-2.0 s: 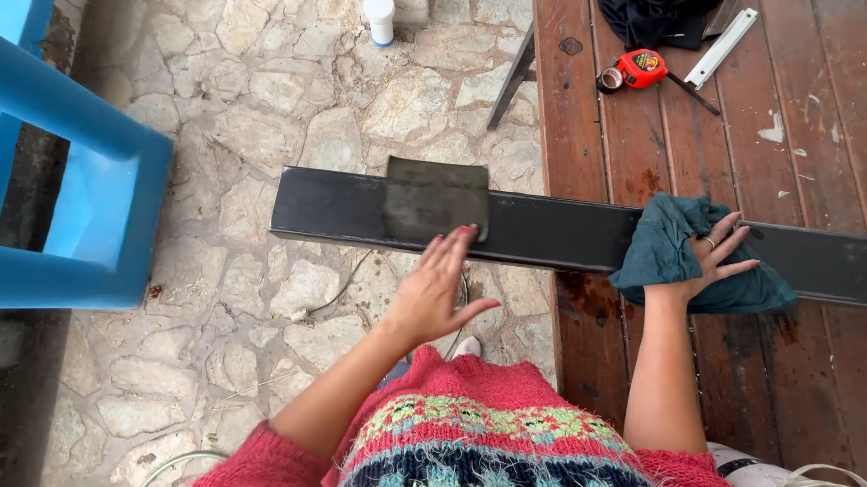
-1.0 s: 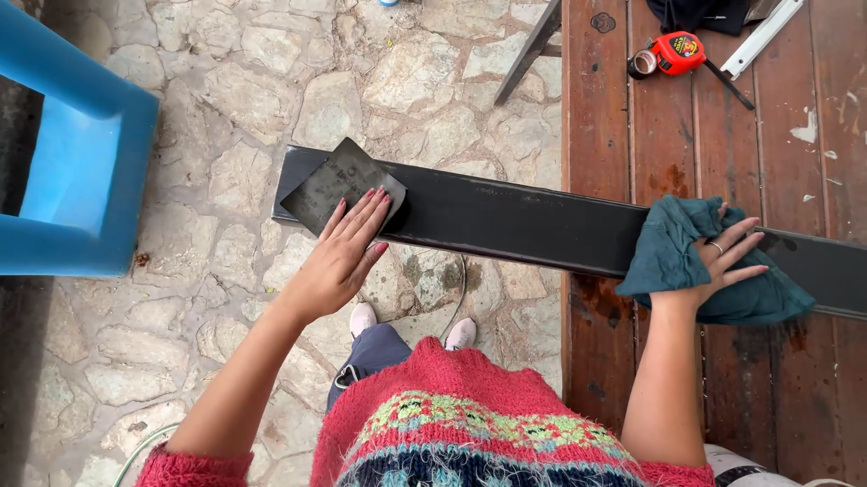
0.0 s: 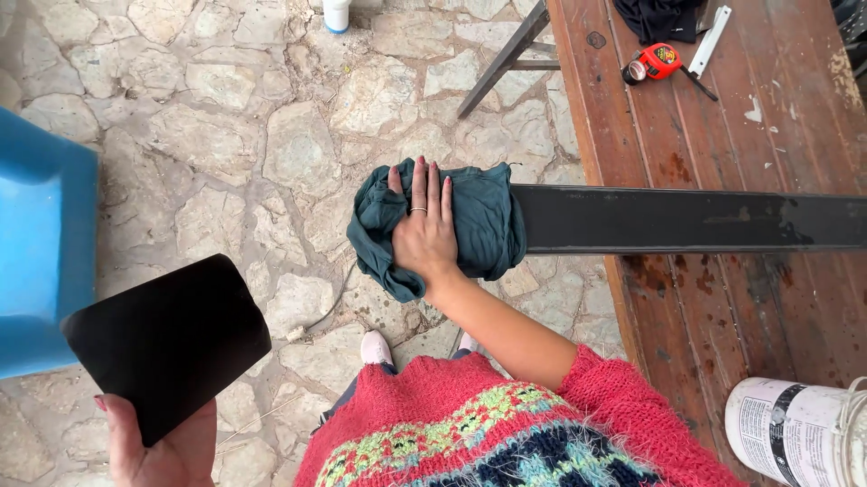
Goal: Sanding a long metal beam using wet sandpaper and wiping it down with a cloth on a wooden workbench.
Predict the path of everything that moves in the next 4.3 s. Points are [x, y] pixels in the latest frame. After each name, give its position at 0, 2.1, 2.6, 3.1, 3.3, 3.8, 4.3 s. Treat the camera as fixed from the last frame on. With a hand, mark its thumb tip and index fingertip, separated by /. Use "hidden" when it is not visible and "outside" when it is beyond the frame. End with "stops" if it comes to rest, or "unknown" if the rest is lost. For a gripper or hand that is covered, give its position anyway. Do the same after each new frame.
dark sandpaper sheet: [168, 344] [337, 277] [544, 224] [563, 238] [577, 228] [739, 324] [853, 435]
teal cloth: [438, 227] [718, 230] [735, 239] [752, 247] [742, 235] stops
left hand: [97, 397]/[126, 333] [334, 312]/[320, 285] [480, 249]/[513, 216] [511, 249]/[537, 220] [534, 224]/[556, 201] [704, 281]/[724, 297] outside
right hand: [409, 223]/[395, 170] [760, 265]/[755, 239] unknown

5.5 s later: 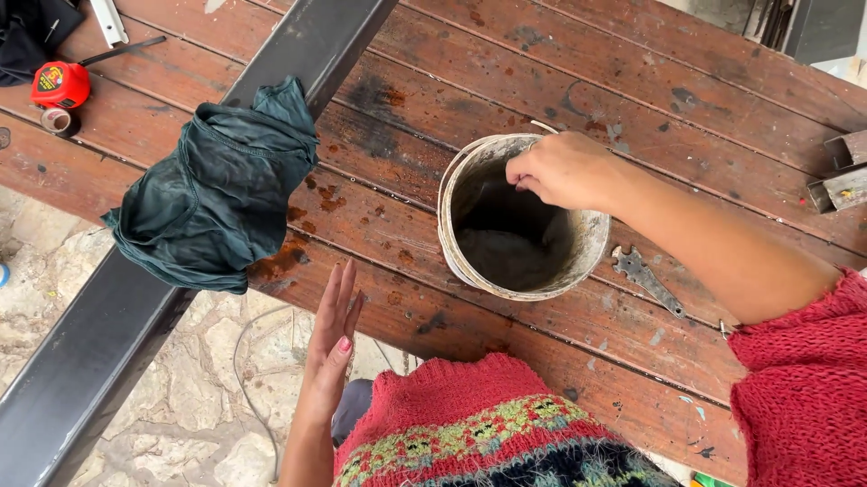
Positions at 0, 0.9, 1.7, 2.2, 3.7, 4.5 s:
dark sandpaper sheet: [512, 210] [527, 217] outside outside outside outside
left hand: [348, 341]/[338, 270] [235, 445]/[229, 352] outside outside outside [25, 486]/outside
right hand: [520, 181]/[517, 188] [551, 179]/[542, 178] outside outside [119, 218]/[147, 154] [118, 218]/[150, 154]

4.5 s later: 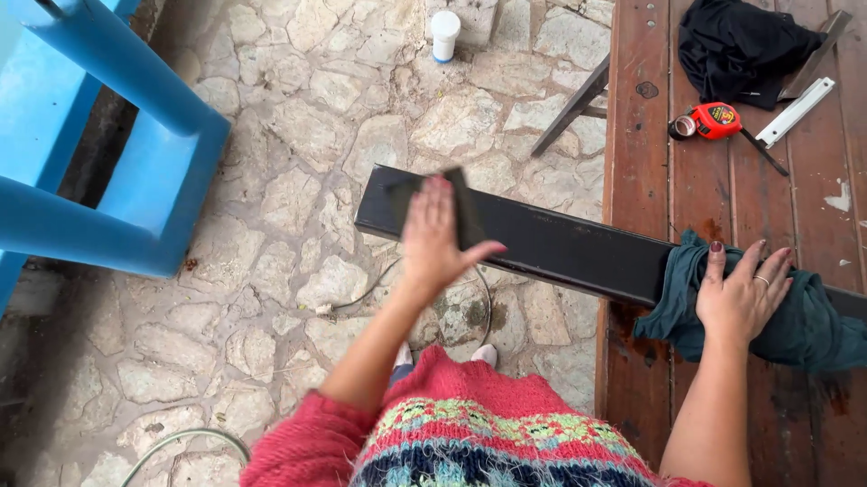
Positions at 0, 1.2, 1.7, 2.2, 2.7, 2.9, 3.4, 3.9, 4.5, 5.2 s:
dark sandpaper sheet: [435, 211] [496, 257] [414, 217] [473, 213] [498, 248] [414, 182] [404, 194] [435, 210] [402, 221] [452, 262]
left hand: [506, 261]/[452, 195] [536, 304]/[502, 219] [489, 261]/[443, 192] [533, 266]/[490, 187] [539, 299]/[512, 212] [485, 231]/[437, 163] [477, 231]/[424, 165] [500, 267]/[453, 191] [459, 265]/[411, 190] [502, 305]/[462, 221]
right hand: [720, 250]/[764, 245] [720, 252]/[759, 247] [721, 254]/[757, 250] [719, 251]/[754, 247] [720, 254]/[749, 252] stops

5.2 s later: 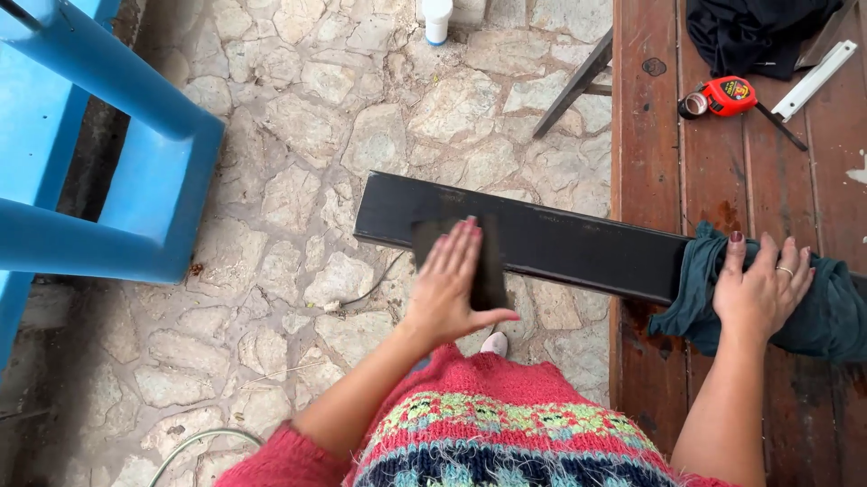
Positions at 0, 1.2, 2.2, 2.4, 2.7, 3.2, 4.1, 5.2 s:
dark sandpaper sheet: [458, 264] [437, 255] [494, 248] [401, 225] [473, 262] [444, 214] [578, 253] [560, 232]
left hand: [512, 308]/[466, 220] [484, 297]/[449, 215] [534, 309]/[508, 219] [475, 272]/[433, 196] [520, 312]/[488, 224] [518, 264]/[468, 186] [622, 308]/[581, 218] [630, 286]/[578, 202]

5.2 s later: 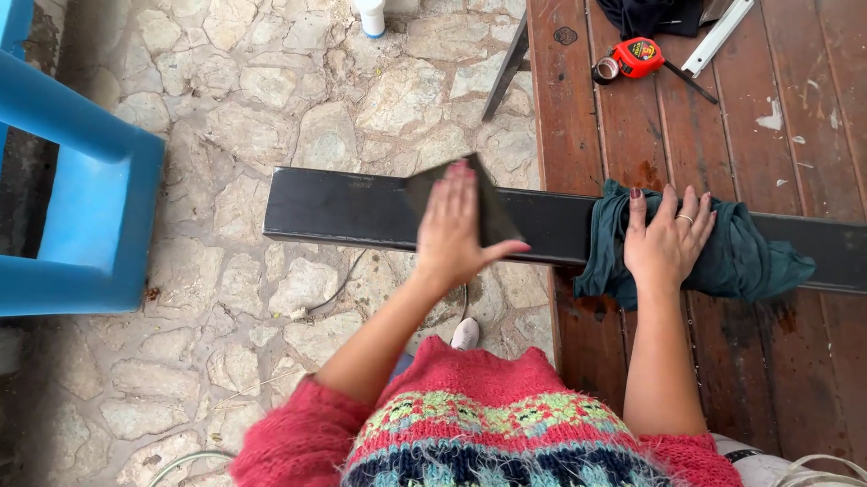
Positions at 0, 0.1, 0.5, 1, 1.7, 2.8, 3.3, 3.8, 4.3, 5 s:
dark sandpaper sheet: [462, 211] [535, 251] [517, 241] [533, 274] [494, 221] [354, 213] [344, 225] [420, 263] [356, 247] [407, 270]
left hand: [532, 256]/[477, 179] [574, 310]/[545, 215] [561, 306]/[530, 208] [569, 336]/[547, 234] [555, 297]/[514, 199] [426, 239]/[362, 185] [428, 246]/[348, 192] [457, 305]/[410, 222] [407, 283]/[363, 212] [445, 307]/[410, 221]

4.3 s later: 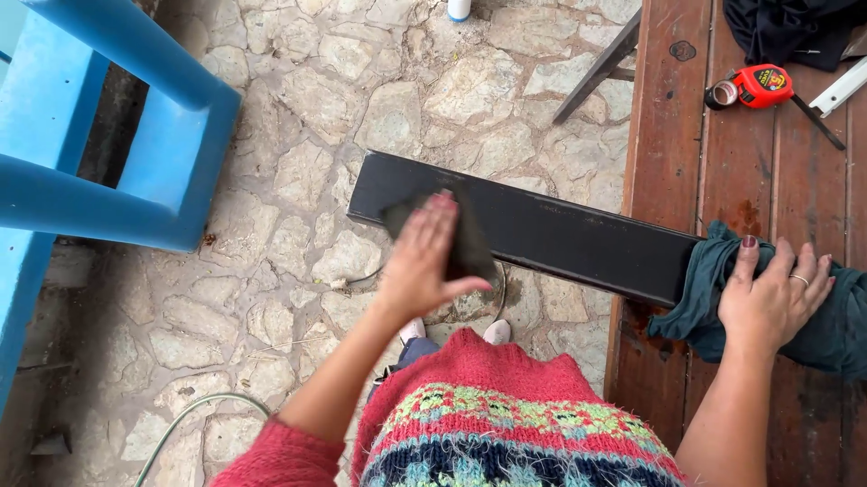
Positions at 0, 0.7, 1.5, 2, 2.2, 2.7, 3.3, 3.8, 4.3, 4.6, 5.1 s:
dark sandpaper sheet: [439, 241] [486, 273] [460, 255] [383, 204] [462, 259] [367, 219] [405, 261] [412, 247] [382, 207] [385, 222] [428, 203]
left hand: [486, 287]/[450, 205] [520, 318]/[497, 223] [505, 300]/[471, 209] [458, 243]/[405, 169] [503, 303]/[471, 211] [441, 267]/[391, 187] [460, 310]/[415, 219] [461, 288]/[424, 205] [460, 251]/[398, 174] [457, 266]/[405, 185] [494, 254]/[442, 170]

